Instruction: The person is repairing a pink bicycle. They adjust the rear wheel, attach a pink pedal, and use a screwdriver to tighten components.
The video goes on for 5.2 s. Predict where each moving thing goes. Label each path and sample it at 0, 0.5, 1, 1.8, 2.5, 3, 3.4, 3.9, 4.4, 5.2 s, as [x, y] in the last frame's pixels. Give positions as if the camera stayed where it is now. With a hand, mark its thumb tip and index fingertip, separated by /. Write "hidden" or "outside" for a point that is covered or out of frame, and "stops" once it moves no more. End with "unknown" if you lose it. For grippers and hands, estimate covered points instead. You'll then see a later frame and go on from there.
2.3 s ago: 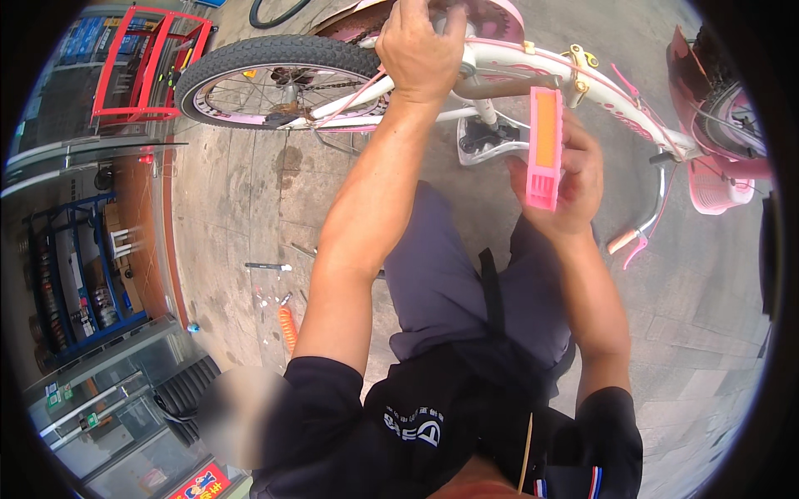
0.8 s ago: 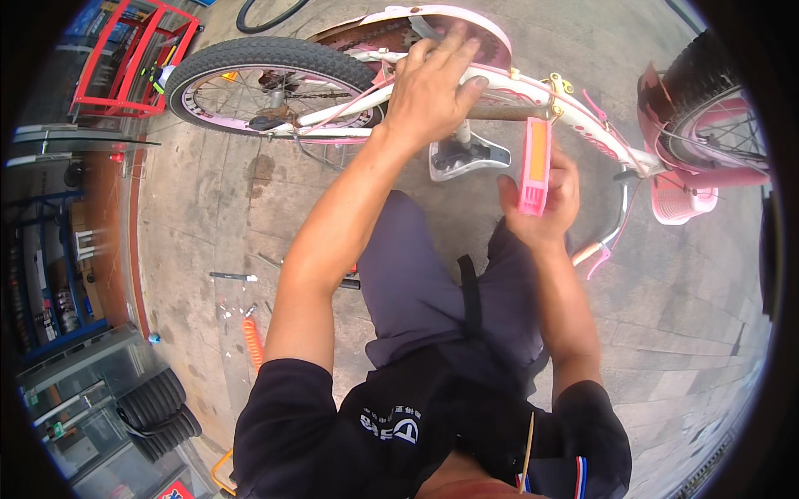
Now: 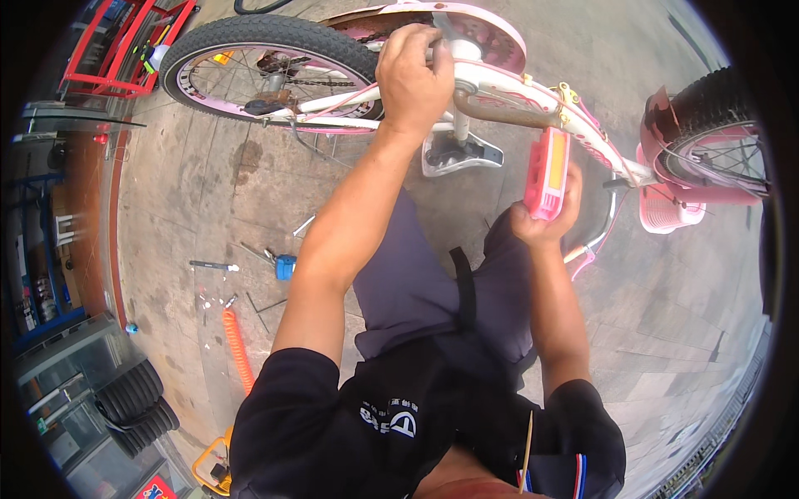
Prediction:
pink pedal with crank arm: [548, 172] [555, 172] [552, 172] [547, 178] [533, 187] [536, 184] [537, 171] [513, 172] [511, 174] [459, 165]
left hand: [445, 46]/[440, 31] [413, 31]/[404, 22] [407, 29]/[402, 22] [430, 42]/[411, 28] [447, 57]/[425, 23] [450, 60]/[430, 26] [448, 57]/[432, 22] [446, 64]/[431, 29] [446, 60]/[428, 26] [450, 62]/[409, 28]
right hand: [505, 205]/[543, 165] [512, 205]/[557, 150] [512, 200]/[557, 144] [522, 218]/[544, 163] [538, 215]/[555, 193] [523, 174]/[540, 139] [522, 171]/[537, 138] [506, 176]/[526, 146] [496, 176]/[517, 147] [444, 165]/[470, 135]

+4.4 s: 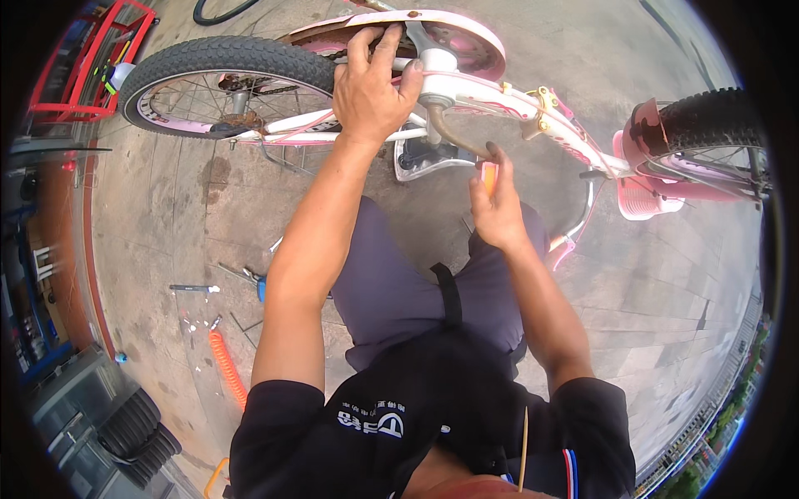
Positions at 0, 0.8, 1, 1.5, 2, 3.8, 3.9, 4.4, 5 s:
pink pedal with crank arm: [488, 180] [434, 173] [435, 174] [435, 173] [438, 173] [473, 190] [453, 188] [511, 175] [497, 192]
left hand: [418, 68]/[398, 32] [422, 69]/[377, 35] [418, 66]/[376, 39] [386, 114]/[372, 107] [294, 109]/[304, 102] [311, 101]/[322, 98] [309, 101]/[321, 99] [314, 103]/[330, 100] [342, 267]/[353, 261]
right hand: [474, 182]/[493, 150] [419, 174]/[443, 140] [420, 175]/[445, 141] [419, 175]/[442, 142] [423, 176]/[445, 145] [468, 185]/[459, 180] [445, 181]/[437, 179] [539, 169]/[472, 147] [540, 237]/[516, 241]

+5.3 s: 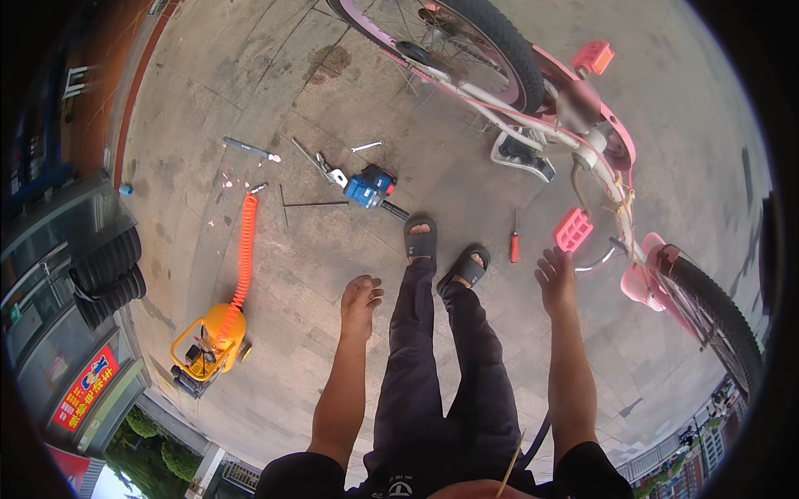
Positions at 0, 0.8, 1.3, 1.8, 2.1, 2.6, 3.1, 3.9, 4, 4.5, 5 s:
rear bicycle wheel with pink rim: [443, 44] [443, 44] [443, 44] [443, 44] [443, 44] [443, 44] [443, 44] [443, 44] [443, 44] [412, 46] [411, 64]
left hand: [368, 281]/[371, 277] [237, 230]/[240, 229] [212, 92]/[218, 93] outside outside outside outside [428, 40]/[449, 24] [432, 37]/[447, 21] [421, 52]/[441, 61] [413, 31]/[423, 36]
right hand: [571, 254]/[554, 249] [560, 246]/[546, 252] [524, 249]/[518, 255] [398, 205]/[405, 218] [363, 130]/[367, 144] [583, 87]/[581, 111] [373, 99]/[384, 110] [415, 48]/[457, 56] outside outside outside/[507, 8]

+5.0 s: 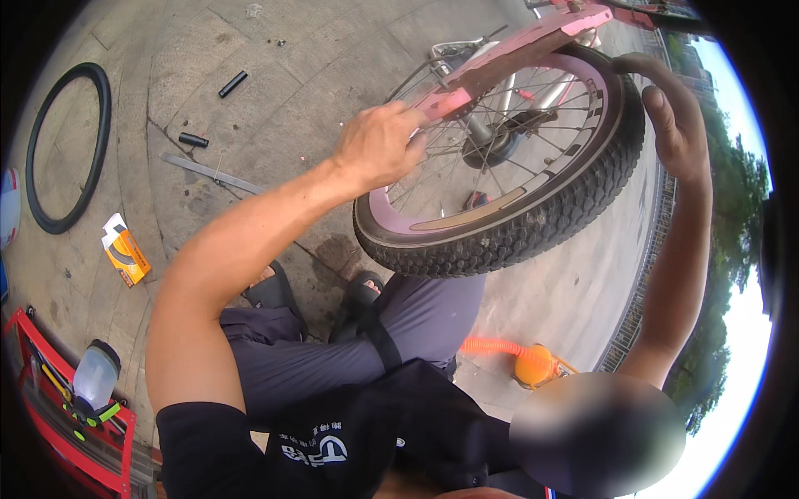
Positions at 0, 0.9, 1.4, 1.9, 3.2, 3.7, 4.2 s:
rear bicycle wheel with pink rim: [499, 156] [493, 163] [495, 159] [496, 161] [496, 148] [495, 158] [484, 172]
left hand: [426, 140]/[427, 129] [472, 92]/[478, 87] [462, 92]/[470, 90] [455, 91]/[469, 87] [442, 98]/[474, 93] [386, 109]/[391, 123] [416, 52]/[462, 81]
right hand: [642, 93]/[617, 59] [624, 67]/[584, 73] [639, 78]/[596, 78] [630, 116]/[594, 105] [486, 237]/[496, 221] [590, 191]/[588, 160] [626, 225]/[612, 165]

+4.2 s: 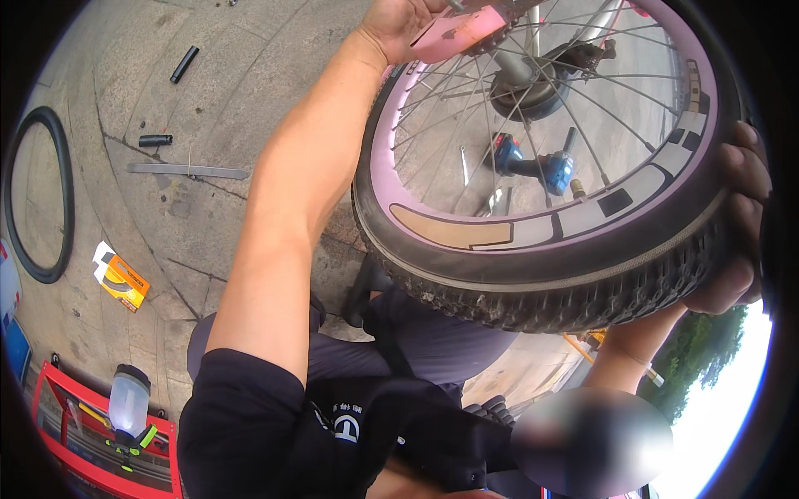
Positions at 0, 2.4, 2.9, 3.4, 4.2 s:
rear bicycle wheel with pink rim: [539, 137] hidden hidden [539, 115] [504, 72]
left hand: outside/[479, 5] outside outside outside/[488, 8] outside/[438, 12]

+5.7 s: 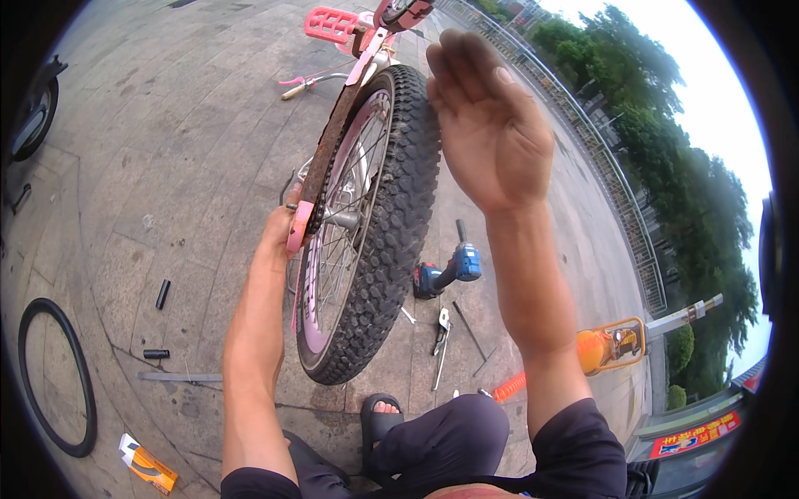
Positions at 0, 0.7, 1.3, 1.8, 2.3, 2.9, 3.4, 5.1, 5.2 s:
pink and white bicycle: [358, 131] [358, 131] [358, 131] [358, 131] [358, 131] [358, 131] [358, 131] [372, 97] [372, 96]
rear bicycle wheel with pink rim: [367, 225] [387, 225] [391, 226] [393, 219] [397, 217] [379, 233] [360, 235] [320, 261] [319, 259]
left hand: [302, 199]/[312, 207] [303, 178]/[323, 191] [317, 187]/[327, 179] [317, 188]/[326, 183] [317, 187]/[328, 186] [302, 188]/[320, 205] [294, 193]/[317, 216] [406, 180]/[338, 141] [412, 175]/[340, 143]
right hand: [516, 72]/[470, 37] [445, 275]/[402, 179] [400, 238]/[378, 196] [404, 167]/[397, 142] [418, 138]/[402, 127] [418, 172]/[393, 153] [400, 202]/[383, 179] [364, 169]/[374, 160] [365, 169]/[374, 160]

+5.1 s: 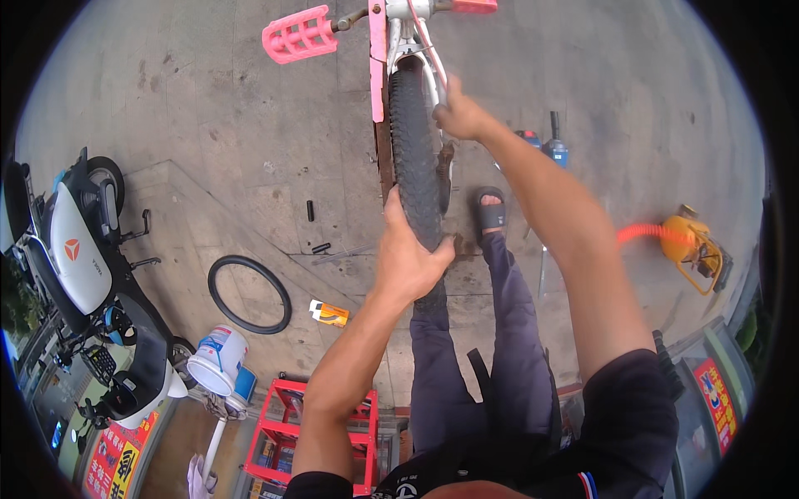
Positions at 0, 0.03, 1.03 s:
pink and white bicycle: [409, 50] [409, 49] [406, 73]
left hand: [442, 237]/[390, 191] [445, 237]/[391, 192] [421, 150]/[378, 136]
right hand: [433, 109]/[444, 77] [434, 109]/[444, 78] [415, 77]/[422, 65]

